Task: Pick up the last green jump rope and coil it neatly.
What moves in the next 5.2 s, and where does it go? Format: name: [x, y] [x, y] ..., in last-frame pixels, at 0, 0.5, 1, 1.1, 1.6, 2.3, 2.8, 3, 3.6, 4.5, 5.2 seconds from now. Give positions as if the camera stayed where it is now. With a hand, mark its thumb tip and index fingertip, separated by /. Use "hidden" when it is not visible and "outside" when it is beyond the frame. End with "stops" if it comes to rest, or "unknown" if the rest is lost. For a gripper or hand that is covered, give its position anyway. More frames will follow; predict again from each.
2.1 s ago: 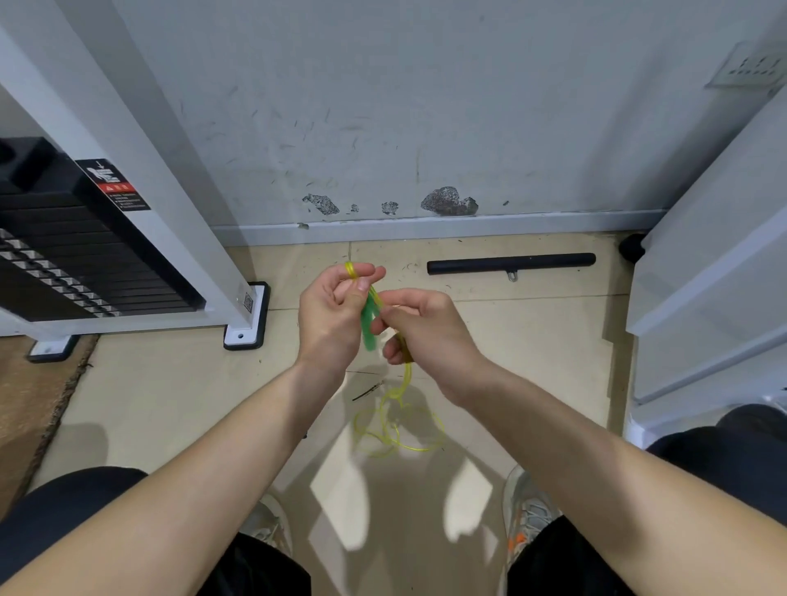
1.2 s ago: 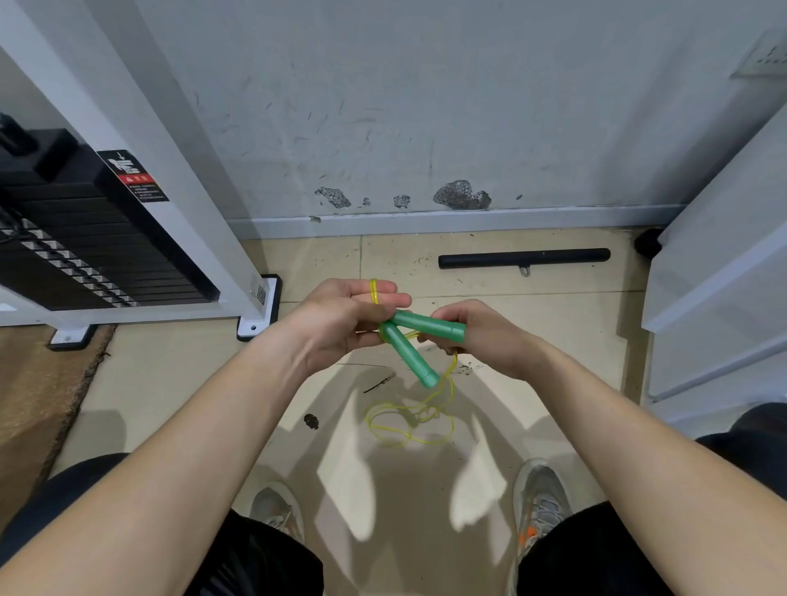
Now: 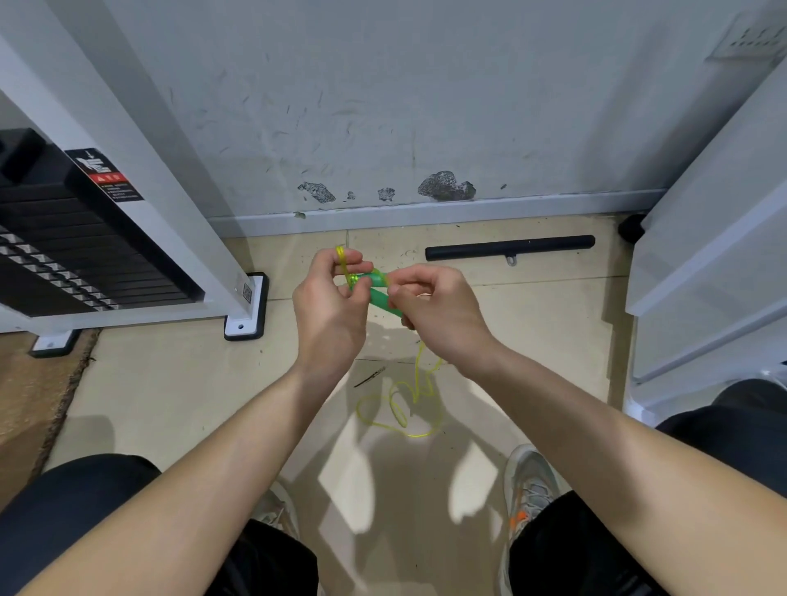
green jump rope with yellow-green cord: [382, 296] [380, 287] [405, 325] [405, 349] [379, 320] [384, 296] [387, 288] [382, 285] [396, 357] [383, 297] [377, 293]
left hand: [360, 280]/[359, 260] [353, 289]/[350, 289] [379, 317]/[376, 293] [384, 336]/[384, 307] [376, 310]/[361, 289] [368, 292]/[352, 293] [364, 288]/[347, 281] [363, 286]/[348, 277] [386, 345]/[390, 313] [373, 289]/[348, 290] [367, 291]/[352, 287]
right hand: [394, 288]/[385, 281] [389, 318]/[364, 307] [409, 327]/[429, 335] [409, 324]/[420, 332] [392, 307]/[376, 313] [383, 326]/[381, 321] [380, 316]/[364, 337] [386, 322]/[384, 337] [409, 336]/[405, 345] [386, 311]/[376, 304] [391, 315]/[412, 339]

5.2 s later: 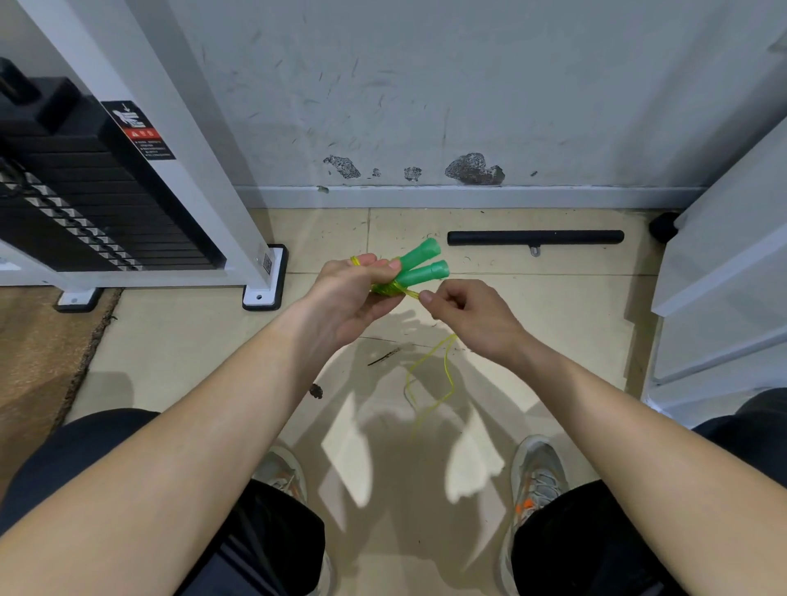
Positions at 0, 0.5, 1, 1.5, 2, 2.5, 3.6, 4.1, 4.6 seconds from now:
green jump rope with yellow-green cord: [408, 269] [421, 317] [404, 294] [407, 273] [420, 299] [402, 284] [419, 303] [402, 280] [400, 279]
left hand: [399, 267]/[382, 262] [419, 310]/[413, 272] [402, 277]/[376, 269] [401, 264]/[371, 266] [411, 289]/[398, 266] [409, 276]/[379, 255] [419, 303]/[402, 267] [406, 275]/[366, 258] [412, 270]/[388, 273]
right hand: [422, 293]/[440, 318] [441, 296]/[438, 308] [414, 292]/[403, 286] [410, 297]/[420, 306] [435, 295]/[458, 310] [426, 282]/[419, 301] [434, 301]/[451, 313] [419, 289]/[407, 285] [410, 296]/[430, 323]

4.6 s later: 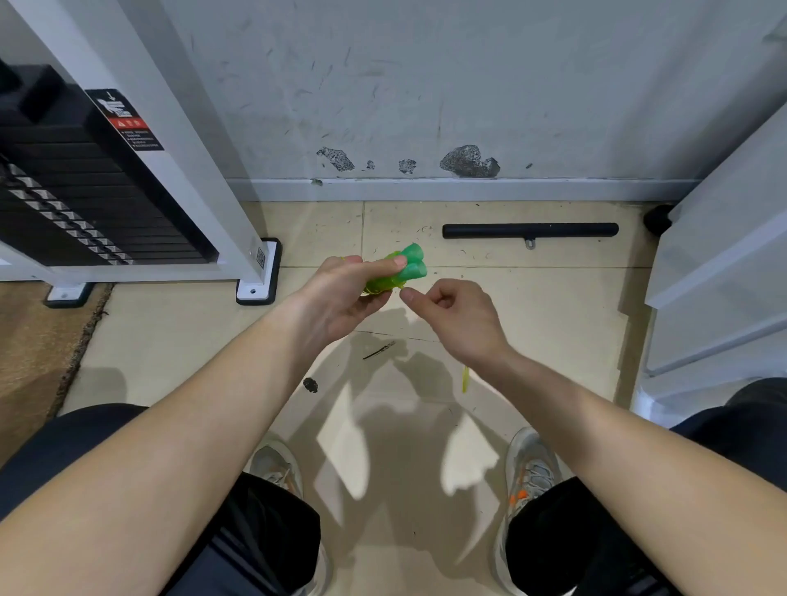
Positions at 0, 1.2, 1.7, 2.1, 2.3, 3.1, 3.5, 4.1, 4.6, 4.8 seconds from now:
green jump rope with yellow-green cord: [393, 272] [396, 280] [392, 285] [410, 301] [418, 304] [405, 294] [421, 293] [429, 308] [443, 319] [445, 327]
left hand: [405, 262]/[382, 265] [409, 281]/[360, 250] [404, 289]/[357, 251] [416, 313]/[390, 253] [417, 309]/[402, 256] [425, 332]/[412, 259] [446, 319]/[421, 257] [424, 257]/[421, 247] [427, 272]/[437, 263] [433, 275]/[442, 274]
right hand: [404, 289]/[423, 316] [428, 286]/[422, 299] [417, 297]/[414, 310] [431, 309]/[427, 322] [435, 313]/[431, 314] [420, 289]/[410, 299] [432, 247]/[425, 275] [428, 272]/[438, 287] [438, 257]/[433, 234] [446, 227]/[431, 250]

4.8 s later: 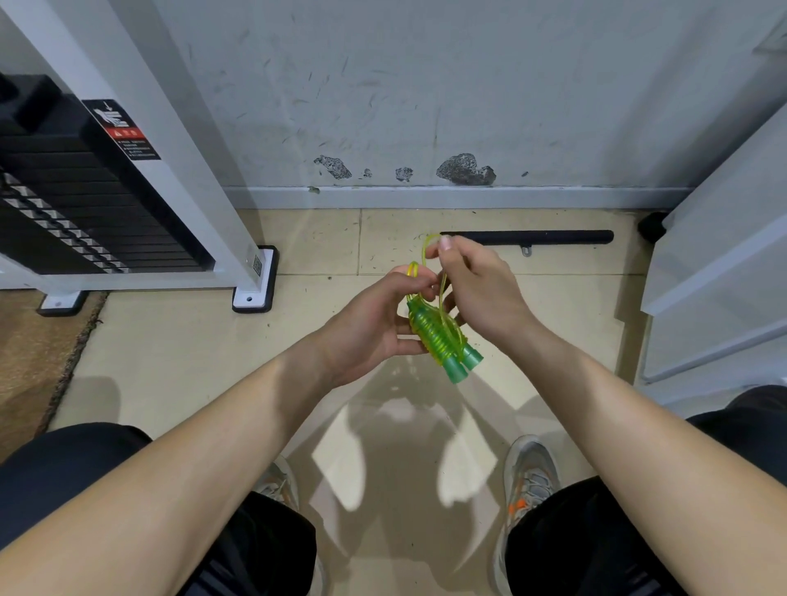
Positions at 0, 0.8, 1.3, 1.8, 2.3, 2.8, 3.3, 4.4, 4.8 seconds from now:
green jump rope with yellow-green cord: [443, 337] [452, 337] [451, 340] [448, 365] [446, 361] [443, 351] [417, 361] [404, 310] [407, 318]
left hand: [430, 285]/[439, 283] [416, 271]/[442, 285] [415, 271]/[441, 294] [415, 285]/[452, 314] [401, 277]/[445, 311] [415, 291]/[431, 304] [400, 290]/[404, 287] [402, 248]/[424, 248] [398, 252]/[419, 241]
right hand: [443, 236]/[428, 259] [438, 258]/[431, 251] [434, 293]/[437, 278] [440, 328]/[424, 296] [443, 307]/[434, 299] [426, 300]/[421, 303] [425, 295]/[420, 295] [399, 282]/[396, 292] [394, 312]/[408, 326]

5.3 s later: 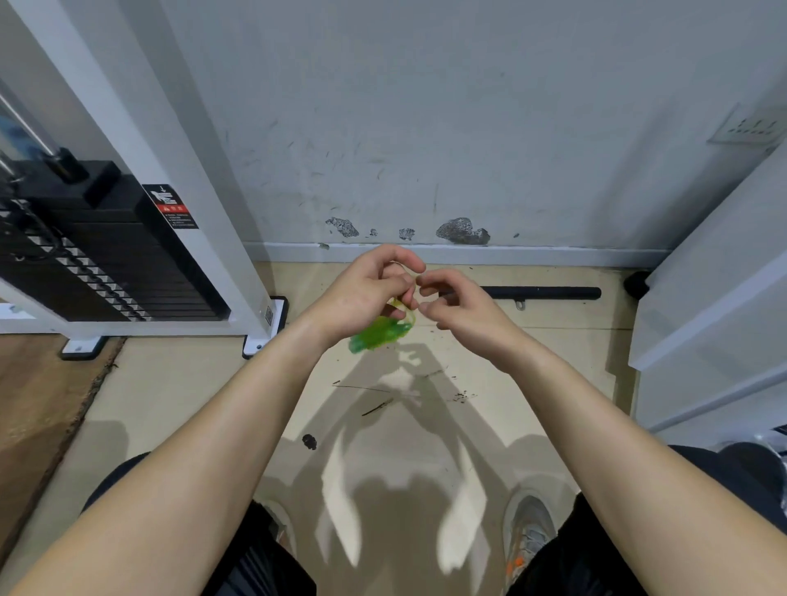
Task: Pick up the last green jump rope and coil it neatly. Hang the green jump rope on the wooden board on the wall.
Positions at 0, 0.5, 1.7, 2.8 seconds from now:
green jump rope with yellow-green cord: [380, 332] [415, 253] hidden hidden
left hand: [406, 279]/[419, 271] [399, 237]/[402, 223] unknown
right hand: [419, 305]/[412, 286] [418, 222]/[416, 224] unknown

